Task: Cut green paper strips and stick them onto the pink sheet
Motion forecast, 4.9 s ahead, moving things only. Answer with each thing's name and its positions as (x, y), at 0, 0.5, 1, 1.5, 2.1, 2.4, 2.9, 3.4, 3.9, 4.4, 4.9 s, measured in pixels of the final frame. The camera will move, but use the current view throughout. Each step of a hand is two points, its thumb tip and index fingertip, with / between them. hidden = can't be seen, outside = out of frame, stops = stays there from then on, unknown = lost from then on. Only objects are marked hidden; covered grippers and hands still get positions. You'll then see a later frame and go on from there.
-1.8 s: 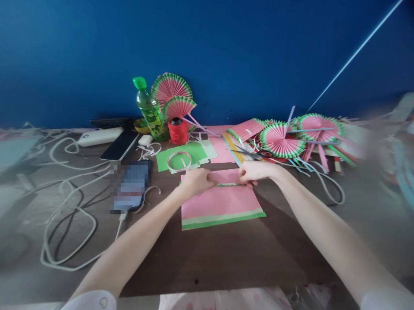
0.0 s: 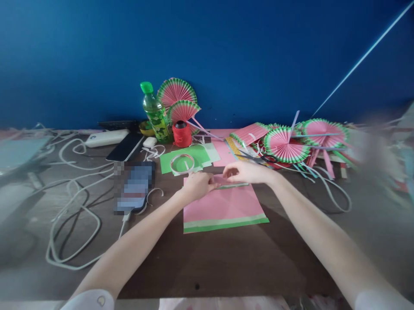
green paper strip: (223, 186) (219, 182) (242, 188) (224, 174) (219, 161) (219, 160) (222, 159) (222, 161) (223, 161) (228, 154) (190, 151)
white tape backing strip: hidden hidden hidden hidden hidden hidden hidden hidden hidden (237, 147) (257, 132)
left hand: (219, 184)/(210, 188) (213, 176)/(216, 178) (220, 182)/(220, 185) (221, 176)/(220, 180) (218, 164)/(221, 165) (218, 166)/(225, 164) (218, 165)/(224, 165) (220, 166)/(223, 166) (220, 166)/(225, 165) (217, 164)/(218, 170) (194, 150)/(196, 151)
right hand: (229, 181)/(225, 180) (227, 187)/(223, 185) (223, 187)/(226, 188) (228, 175)/(228, 183) (226, 160)/(219, 163) (225, 161)/(221, 163) (227, 161)/(223, 162) (225, 163)/(222, 165) (227, 163)/(223, 164) (245, 143)/(245, 144) (262, 133)/(259, 133)

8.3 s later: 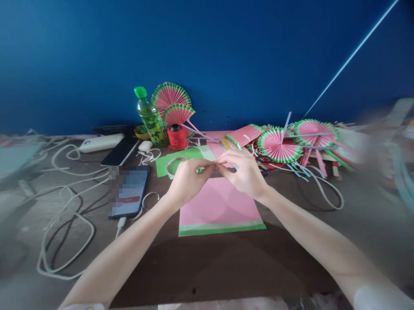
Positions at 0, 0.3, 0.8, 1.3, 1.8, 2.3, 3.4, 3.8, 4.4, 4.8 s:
green paper strip: (215, 165) (215, 165) (218, 162) (222, 156) (215, 169) (219, 179) (214, 171) stops
white tape backing strip: hidden hidden (220, 161) (247, 135) (250, 147) hidden hidden hidden hidden hidden
left hand: (212, 168)/(218, 170) (213, 168)/(218, 171) (214, 167)/(219, 171) (210, 164)/(210, 171) (210, 173)/(213, 175) (209, 180)/(214, 183) (198, 170)/(200, 170) (198, 170)/(200, 170) (198, 170)/(200, 171) (199, 173)/(201, 173)
right hand: (219, 165)/(217, 170) (219, 165)/(217, 170) (223, 161)/(220, 165) (258, 132)/(255, 134) (252, 151)/(247, 151) (218, 162)/(215, 175) (230, 172)/(226, 168) (230, 172)/(225, 171) (228, 173)/(228, 172) (230, 175)/(230, 175)

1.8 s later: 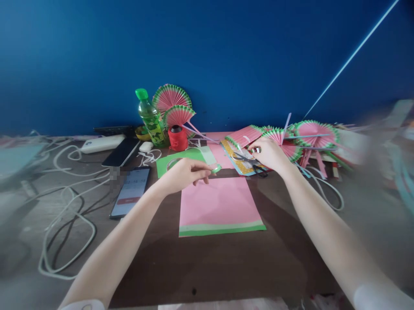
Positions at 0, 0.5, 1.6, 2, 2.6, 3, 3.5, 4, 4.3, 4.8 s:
green paper strip: (215, 170) (219, 180) (214, 172) (214, 172) (214, 172) (214, 173) (214, 183) (210, 202) (212, 195) (214, 196)
pink sheet with green border: (218, 206) (218, 206) (218, 206) (218, 206) (218, 206) (218, 206) (218, 206) (219, 212) (220, 213) (222, 221)
left hand: (210, 173)/(213, 176) (210, 181)/(215, 184) (199, 171)/(200, 171) (199, 170)/(200, 171) (198, 170)/(200, 171) (199, 174)/(201, 174) (198, 185)/(201, 184) (198, 204)/(197, 204) (195, 197)/(195, 198) (193, 198)/(196, 197)
right hand: (252, 152)/(247, 152) (219, 163)/(215, 176) (231, 173)/(226, 169) (230, 173)/(226, 172) (229, 173)/(228, 173) (230, 176)/(231, 176) (236, 184)/(235, 184) (240, 198)/(239, 199) (236, 192)/(239, 193) (237, 194)/(239, 195)

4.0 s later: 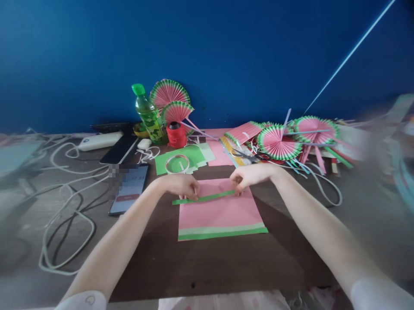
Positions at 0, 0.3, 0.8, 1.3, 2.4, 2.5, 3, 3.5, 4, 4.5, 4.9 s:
green paper strip: (208, 198) (211, 191) (213, 193) (213, 187) (215, 182) (214, 175) (215, 178) (213, 186) stops
pink sheet with green border: (218, 208) (219, 209) (221, 217) stops
left hand: (197, 200)/(196, 201) (193, 194)/(194, 195) (192, 194)/(195, 194) (194, 190)/(193, 190) (204, 190)/(210, 186) (205, 192)/(210, 190) (197, 187)/(199, 185) (189, 190)/(189, 190) stops
right hand: (239, 195)/(238, 196) (235, 188)/(238, 189) (236, 190)/(237, 191) (234, 185)/(242, 183) (227, 175)/(228, 177) (227, 169)/(228, 172) (234, 169)/(238, 171) (233, 182)/(237, 183) (240, 185)/(236, 184) stops

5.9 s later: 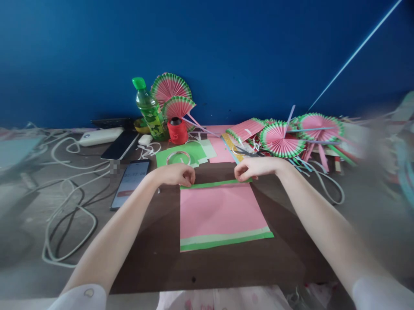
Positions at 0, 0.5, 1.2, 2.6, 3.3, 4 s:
left hand: (189, 186)/(191, 186) (189, 188)/(188, 187) (188, 187)/(187, 187) (189, 187)/(184, 185) (189, 187)/(183, 185) (181, 190)/(175, 188)

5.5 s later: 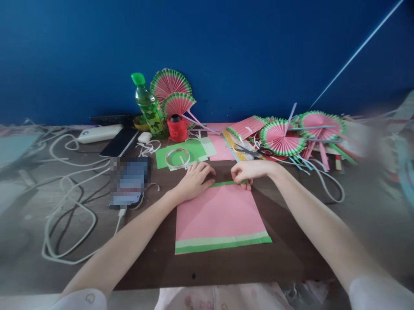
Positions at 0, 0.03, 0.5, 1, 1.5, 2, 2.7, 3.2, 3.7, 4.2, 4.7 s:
green paper strip: (217, 184) (217, 184) (217, 184) (217, 184) (218, 184) (223, 184) (230, 183) (219, 178) stops
left hand: (213, 181)/(213, 177) (213, 181)/(214, 177) (214, 183)/(217, 179) (213, 183)/(217, 179) (215, 183)/(227, 182) (216, 184)/(227, 182) (214, 183)/(227, 182) (213, 182)/(227, 182) (213, 183)/(227, 182) (209, 182)/(214, 171) (191, 161)/(192, 158)
right hand: (237, 184)/(239, 183) (237, 184)/(239, 183) (238, 184)/(238, 183) (239, 184)/(238, 183) (238, 183)/(239, 184) (236, 183)/(242, 184) (243, 182)/(248, 185) (249, 180)/(259, 179) (231, 180)/(247, 181) (242, 178)/(259, 180) (246, 170)/(248, 168)

